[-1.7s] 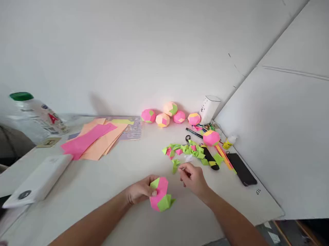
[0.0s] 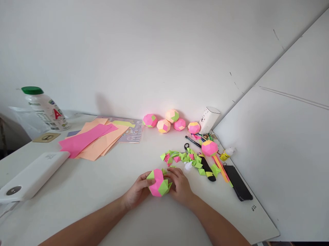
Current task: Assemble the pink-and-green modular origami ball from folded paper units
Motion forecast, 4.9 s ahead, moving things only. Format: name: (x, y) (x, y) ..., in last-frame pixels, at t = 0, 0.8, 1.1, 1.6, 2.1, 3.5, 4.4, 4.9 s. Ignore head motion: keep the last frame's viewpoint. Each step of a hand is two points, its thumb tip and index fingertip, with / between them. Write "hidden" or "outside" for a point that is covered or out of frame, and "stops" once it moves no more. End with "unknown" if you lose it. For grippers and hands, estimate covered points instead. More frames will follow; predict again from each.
green folded paper unit: (165, 171) (164, 163) (163, 162) (158, 163) (170, 175) (168, 182) stops
left hand: (158, 180)/(159, 181) (154, 173)/(161, 164) (154, 177)/(155, 178) (152, 177)/(152, 178) (153, 179)/(152, 180) stops
right hand: (168, 187)/(163, 176) (168, 182)/(164, 172) (166, 166)/(164, 157) (160, 164)/(156, 159) (171, 171)/(171, 171) (170, 177)/(171, 177) stops

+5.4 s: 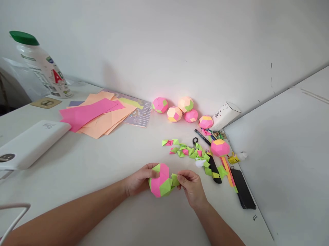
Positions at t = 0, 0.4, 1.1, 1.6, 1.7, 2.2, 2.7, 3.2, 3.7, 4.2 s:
green folded paper unit: (175, 180) (175, 180) (174, 182) (174, 183) (174, 183) (173, 184) (171, 183) (171, 185) stops
left hand: (162, 177)/(161, 177) (162, 176)/(160, 177) (162, 176)/(162, 177) (164, 176)/(162, 176) (164, 176)/(163, 177) (164, 191)/(159, 191) (162, 186)/(158, 186) stops
right hand: (178, 176)/(178, 175) (178, 175)/(178, 174) (177, 177)/(177, 176) (176, 177)/(176, 176) (176, 177)/(177, 177) (176, 178)/(176, 178) (174, 183)/(171, 178) (173, 185)/(171, 181) stops

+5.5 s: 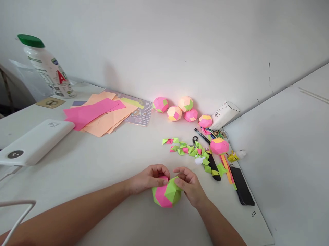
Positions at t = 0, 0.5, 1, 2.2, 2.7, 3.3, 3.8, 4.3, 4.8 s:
partly assembled pink-and-green origami ball: (166, 192) (170, 187) (168, 193) (162, 198) (161, 198) (160, 198) (160, 197) (160, 200) (159, 202)
left hand: (168, 182)/(168, 179) (166, 185)/(167, 175) (167, 189)/(170, 182) (171, 187)/(164, 188) (170, 185)/(162, 185) (170, 184)/(162, 185) (169, 188)/(162, 189) (169, 193)/(163, 192) (169, 194)/(164, 194)
right hand: (175, 180)/(173, 173) (184, 186)/(179, 170) (176, 186)/(174, 176) (173, 191)/(174, 188) (174, 190)/(174, 189) (173, 192)/(172, 192) (172, 191)/(171, 190) (173, 185)/(174, 185) (170, 190)/(171, 186)

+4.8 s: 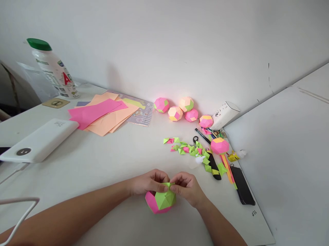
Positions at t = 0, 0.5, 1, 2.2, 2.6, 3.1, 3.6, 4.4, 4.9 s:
partly assembled pink-and-green origami ball: (160, 199) (159, 201) (170, 185) (173, 174) (169, 180) (166, 183) (164, 184) (163, 184) (173, 168)
left hand: (170, 191)/(165, 191) (168, 193)/(162, 192) (166, 161)/(169, 171) (168, 176)/(175, 163) (166, 179)/(173, 164) (167, 182)/(172, 167) (168, 189)/(174, 170) (167, 187)/(173, 169) (165, 161)/(177, 161)
right hand: (171, 188)/(171, 184) (170, 188)/(172, 185) (182, 176)/(184, 178) (183, 173)/(186, 170) (186, 168)/(180, 168) (175, 179)/(176, 178) (172, 182)/(175, 182) (171, 183)/(172, 182) (183, 172)/(182, 169)

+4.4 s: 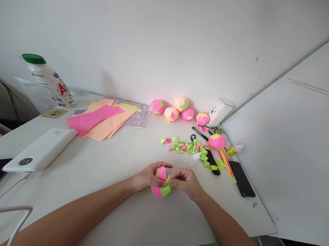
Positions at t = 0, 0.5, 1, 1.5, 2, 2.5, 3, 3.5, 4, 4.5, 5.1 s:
partly assembled pink-and-green origami ball: (162, 182) (171, 166) (174, 160) (166, 159) (167, 162) (162, 159) (162, 157) (162, 157) stops
small translucent white glue bottle: (197, 156) (197, 156) (197, 156) (197, 156) (197, 156) (197, 156) (197, 156) (197, 156) (196, 158) (193, 160) (184, 172)
left hand: (166, 185)/(171, 167) (161, 160)/(174, 159) (165, 173)/(176, 170) (164, 166)/(169, 164) (165, 169)/(169, 165) (163, 161)/(161, 161) (163, 160)/(161, 159) (164, 162)/(166, 160) (164, 163)/(168, 161) stops
right hand: (170, 180)/(171, 180) (180, 169)/(180, 166) (182, 171)/(180, 159) (169, 184)/(167, 166) (168, 186)/(163, 174) (176, 166)/(175, 154) (181, 160)/(175, 158) (171, 174)/(170, 171) (203, 160)/(208, 157) (185, 161)/(187, 159) (177, 172)/(177, 172)

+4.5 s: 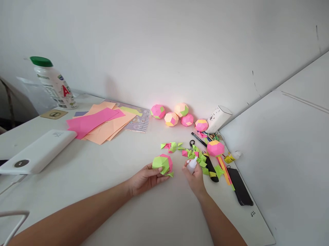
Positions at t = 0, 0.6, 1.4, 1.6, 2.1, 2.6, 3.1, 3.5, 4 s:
small translucent white glue bottle: (192, 165) (183, 178) (185, 171) (186, 173) (186, 175) (188, 176) (187, 177) (187, 178) (187, 180)
right hand: (183, 166)/(186, 164) (175, 178)/(176, 177) (176, 173)/(179, 168) (180, 176)/(185, 164) (181, 178)/(183, 169) (185, 177)/(190, 172) (184, 178)/(188, 173) (184, 178)/(188, 173) (182, 182)/(186, 175)

